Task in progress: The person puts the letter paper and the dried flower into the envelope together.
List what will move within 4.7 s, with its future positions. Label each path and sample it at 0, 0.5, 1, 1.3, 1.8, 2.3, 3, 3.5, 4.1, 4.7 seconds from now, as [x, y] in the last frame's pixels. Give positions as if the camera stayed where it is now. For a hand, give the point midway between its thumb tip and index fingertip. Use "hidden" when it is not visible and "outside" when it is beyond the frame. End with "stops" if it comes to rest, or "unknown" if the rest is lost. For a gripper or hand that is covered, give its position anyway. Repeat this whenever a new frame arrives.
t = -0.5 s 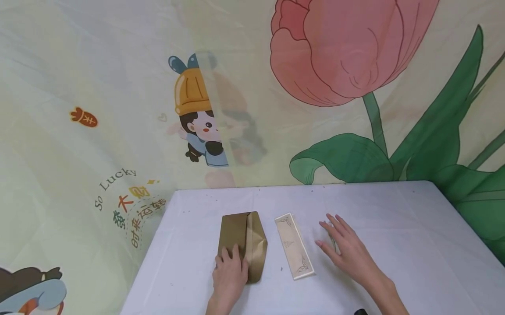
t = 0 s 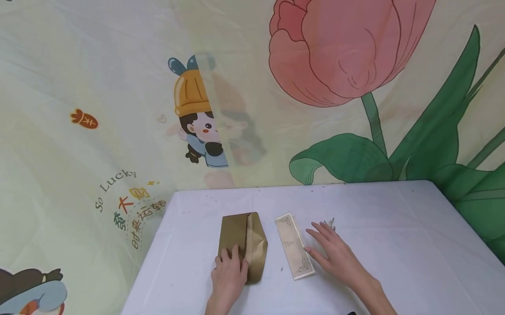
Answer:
left hand: [239, 254] [238, 255] [239, 255] [239, 255] [239, 255] [239, 255] [244, 257] [246, 266] [245, 271] [245, 271]
right hand: [305, 242] [287, 249] [270, 257] [266, 260] [257, 265] stops

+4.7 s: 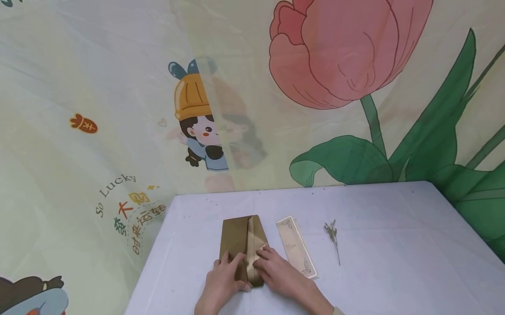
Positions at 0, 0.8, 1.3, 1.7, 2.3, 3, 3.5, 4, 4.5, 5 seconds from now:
folded cream letter paper: [296, 249] [296, 249] [294, 246] [294, 247] [295, 247] [292, 252] [285, 249] [275, 248] [269, 247] [264, 246]
right hand: [255, 270] [278, 253] [292, 249] [295, 250] [298, 250] [299, 251] [291, 249] [281, 248] [274, 246] [268, 247]

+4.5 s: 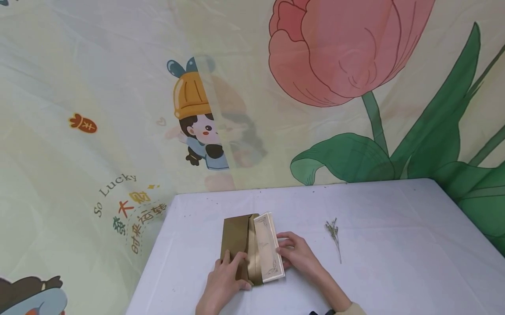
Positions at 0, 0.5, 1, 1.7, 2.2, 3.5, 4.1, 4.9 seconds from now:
folded cream letter paper: [269, 248] [264, 248] [258, 249] [253, 249] [251, 250] [247, 252] hidden hidden
right hand: [275, 245] [269, 246] [263, 249] [255, 252] [252, 256] [245, 262] [246, 264] [271, 251]

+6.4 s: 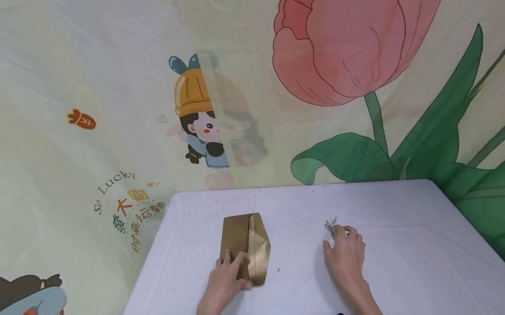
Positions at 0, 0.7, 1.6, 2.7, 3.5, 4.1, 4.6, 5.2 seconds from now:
dried flower sprig: [332, 232] [334, 234] [333, 233] [313, 237] [292, 241] [280, 244] [273, 246] [266, 246]
right hand: [331, 236] [338, 239] [339, 242] [316, 246] [293, 250] [280, 252] [272, 254] [265, 254]

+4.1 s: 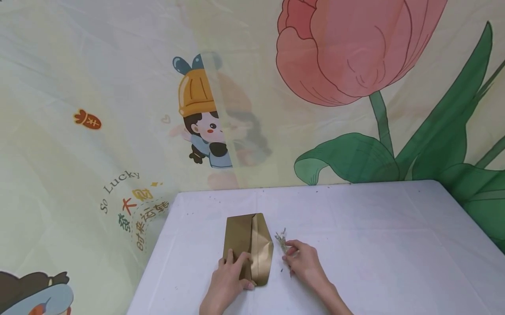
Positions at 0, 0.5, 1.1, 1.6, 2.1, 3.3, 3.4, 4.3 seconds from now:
dried flower sprig: [283, 245] [276, 246] [269, 247] [263, 246] [260, 246] [253, 249] [253, 249] hidden
right hand: [283, 253] [275, 254] [268, 254] [263, 255] [259, 255] [250, 252] stops

